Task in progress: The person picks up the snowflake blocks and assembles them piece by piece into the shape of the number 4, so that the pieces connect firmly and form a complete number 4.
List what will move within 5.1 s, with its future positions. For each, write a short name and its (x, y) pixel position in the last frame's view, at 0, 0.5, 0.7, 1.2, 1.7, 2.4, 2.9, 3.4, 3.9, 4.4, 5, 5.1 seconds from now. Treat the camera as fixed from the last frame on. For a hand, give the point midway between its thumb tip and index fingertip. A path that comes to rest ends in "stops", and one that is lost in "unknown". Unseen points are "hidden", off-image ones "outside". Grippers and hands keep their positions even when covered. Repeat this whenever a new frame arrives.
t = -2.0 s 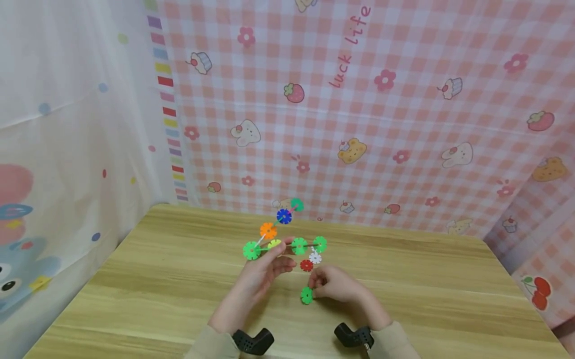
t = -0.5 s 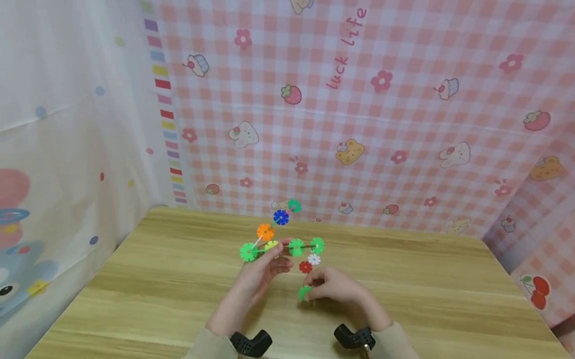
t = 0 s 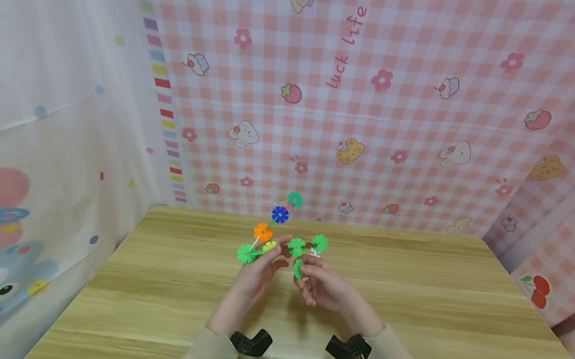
green snowflake block: (298, 268) (301, 268) (301, 267) (302, 267) (303, 269) (305, 269) (304, 269) (303, 267) (296, 257) (295, 257) (298, 259) (299, 260)
right hand: (296, 265) (298, 264) (299, 266) (298, 266) (299, 267) (301, 267) (300, 266) (298, 264) (310, 255) (302, 258) (302, 266) (303, 268)

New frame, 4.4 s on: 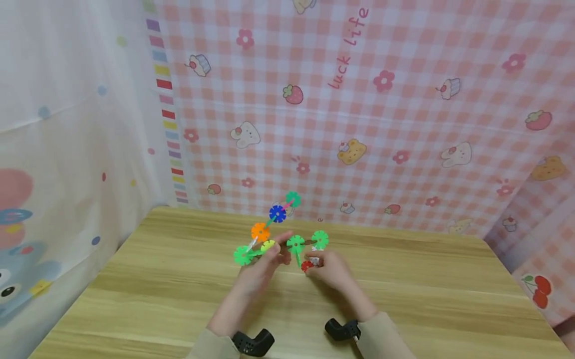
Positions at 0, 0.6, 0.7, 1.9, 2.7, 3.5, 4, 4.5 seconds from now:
right hand: (304, 259) (304, 267) (305, 269) (297, 271) stops

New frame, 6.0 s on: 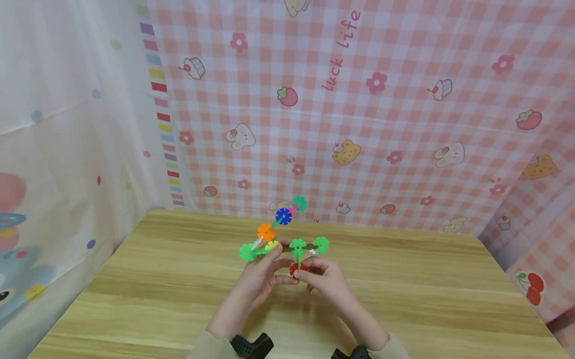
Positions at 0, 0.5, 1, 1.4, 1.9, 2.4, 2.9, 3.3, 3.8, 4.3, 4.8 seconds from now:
multicolored snowflake block assembly: (285, 245) (287, 246) (284, 244) (283, 245) (288, 248) (289, 248) (289, 249) (294, 253) stops
green snowflake block: (298, 260) (299, 261) (295, 259) (295, 260) (299, 264) (299, 264) (299, 264) (305, 269) stops
red snowflake block: (296, 270) (296, 270) (294, 268) (293, 269) (296, 272) (297, 272) (297, 272) (302, 278) stops
white snowflake block: hidden hidden hidden (312, 261) (312, 260) (313, 261) (326, 240) (327, 233) (319, 240) (314, 245) (312, 244)
left hand: (286, 241) (287, 239) (284, 238) (284, 239) (287, 241) (288, 242) (289, 243) (295, 246) stops
right hand: (293, 268) (294, 268) (298, 271) (316, 260) (312, 258) (313, 257) (325, 236) (326, 230) (319, 236) (311, 239) (309, 238)

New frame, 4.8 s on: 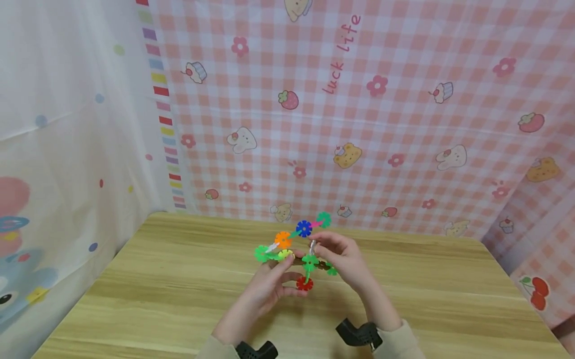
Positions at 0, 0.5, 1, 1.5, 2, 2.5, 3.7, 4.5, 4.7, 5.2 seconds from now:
multicolored snowflake block assembly: (297, 258) (297, 257) (289, 252) stops
green snowflake block: (308, 275) (307, 275) (300, 268) stops
red snowflake block: (305, 283) (303, 283) (297, 276) stops
white snowflake block: (313, 247) (312, 247) (304, 245) stops
white snowflake block: (314, 252) (314, 252) (314, 252) (314, 252) (314, 252) (314, 252) (316, 250) (327, 229) (326, 224) (311, 223)
left hand: (299, 251) (297, 250) (290, 244) stops
right hand: (310, 240) (308, 241) (302, 248) (300, 249) (301, 248) (327, 229) (314, 248) (326, 224) (324, 220) (310, 216)

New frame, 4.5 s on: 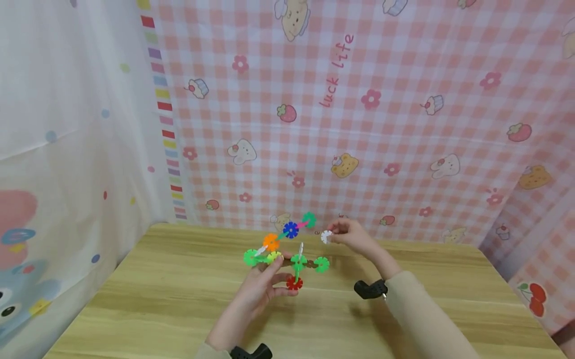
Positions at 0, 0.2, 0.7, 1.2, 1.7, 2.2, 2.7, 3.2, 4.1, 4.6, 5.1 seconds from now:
green snowflake block: (297, 275) (298, 275) (299, 276) (298, 275) (299, 276) (299, 275) (298, 271) (296, 269) (302, 265) (307, 269) (310, 272)
red snowflake block: (295, 283) (295, 283) (295, 284) (295, 283) (296, 284) (296, 283) (296, 279) (294, 276) (301, 273) (305, 277) (307, 281)
white snowflake block: (326, 236) (325, 232) (310, 231) (304, 235) (303, 238) (302, 237) (298, 234) (296, 235) (303, 229) (308, 232) (310, 236)
right hand: (325, 232) (323, 227) (308, 224) (302, 229) (301, 230) (299, 231) (296, 228) (293, 229) (311, 229) (308, 254) (308, 261)

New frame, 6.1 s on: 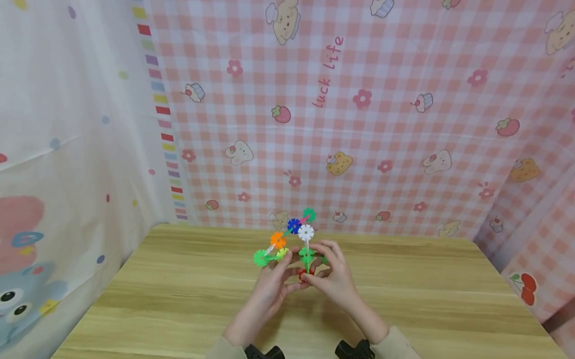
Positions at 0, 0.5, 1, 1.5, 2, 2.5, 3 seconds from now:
multicolored snowflake block assembly: (294, 254) (299, 253) (306, 251) (304, 261) (299, 267) stops
green snowflake block: (308, 267) (310, 266) (318, 264) (315, 273) (309, 279) stops
red snowflake block: (305, 274) (308, 274) (315, 274) (313, 283) (308, 290) stops
white snowflake block: (307, 244) (310, 243) (318, 241) (315, 253) (308, 260) stops
white snowflake block: (305, 232) (309, 231) (317, 230) (314, 243) (307, 253) stops
left hand: (295, 247) (286, 246) (273, 242) (273, 254) (271, 261) stops

